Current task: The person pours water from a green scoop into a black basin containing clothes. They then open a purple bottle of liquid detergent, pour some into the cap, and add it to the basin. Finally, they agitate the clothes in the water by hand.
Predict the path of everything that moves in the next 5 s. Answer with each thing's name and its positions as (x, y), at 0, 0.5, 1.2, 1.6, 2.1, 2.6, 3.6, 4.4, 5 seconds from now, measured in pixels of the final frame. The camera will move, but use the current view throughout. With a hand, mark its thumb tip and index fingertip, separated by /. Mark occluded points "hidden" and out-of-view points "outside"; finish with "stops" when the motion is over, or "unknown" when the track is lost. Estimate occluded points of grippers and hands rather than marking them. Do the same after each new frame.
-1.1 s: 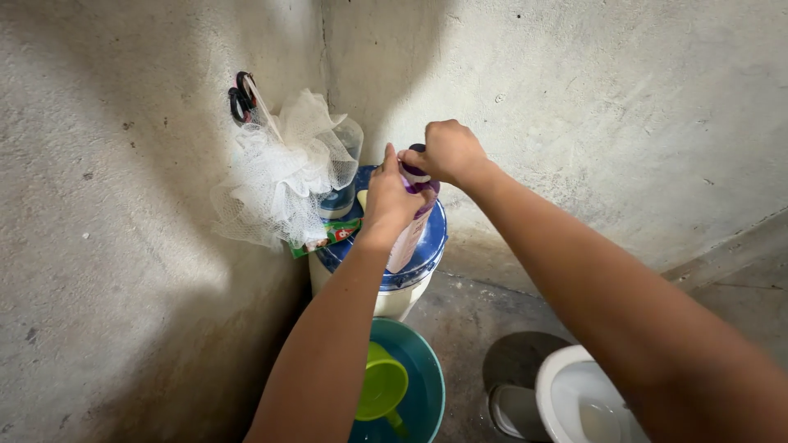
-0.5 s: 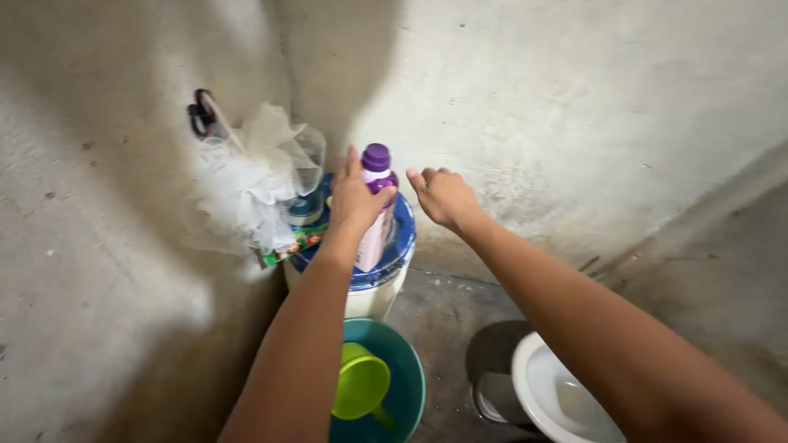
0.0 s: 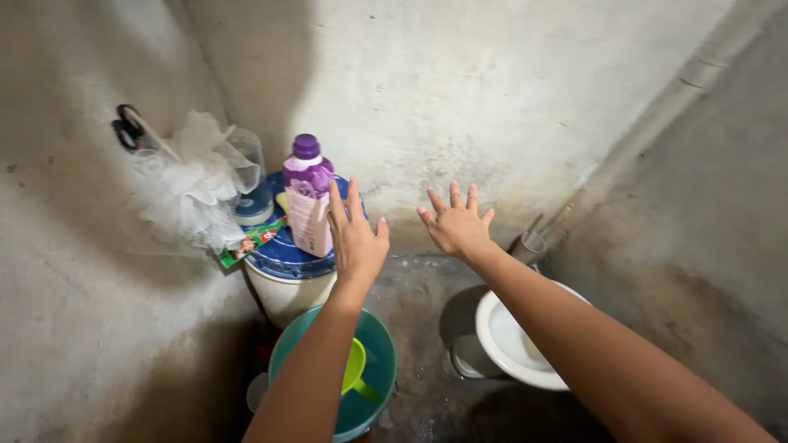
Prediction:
left hand: (383, 223)/(351, 178) (440, 265)/(417, 215) (694, 356)/(690, 279) outside outside outside outside outside outside
right hand: (421, 210)/(432, 189) (501, 264)/(518, 227) (784, 392)/outside outside outside outside outside outside outside

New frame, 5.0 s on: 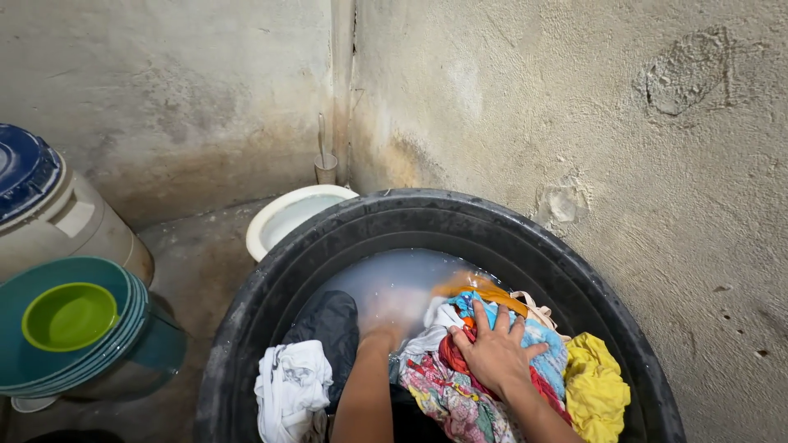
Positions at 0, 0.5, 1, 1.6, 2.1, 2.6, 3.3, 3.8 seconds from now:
small white garment: (435, 324) (435, 324) (427, 315) (411, 301) (393, 316) (389, 315) (377, 330) (374, 332)
left hand: (404, 328)/(403, 314) (400, 322)/(401, 312) (416, 299)/(413, 292) (424, 278)/(427, 269) (389, 266)/(405, 257) (344, 260)/(355, 248) (332, 263)/(343, 251) (337, 277)/(352, 269)
right hand: (451, 329)/(478, 301) (452, 326)/(478, 299) (449, 324)/(475, 297) (426, 314)/(431, 277) (420, 297)/(429, 290) (431, 282)/(435, 286) (415, 304)/(426, 298) (423, 294)/(439, 293)

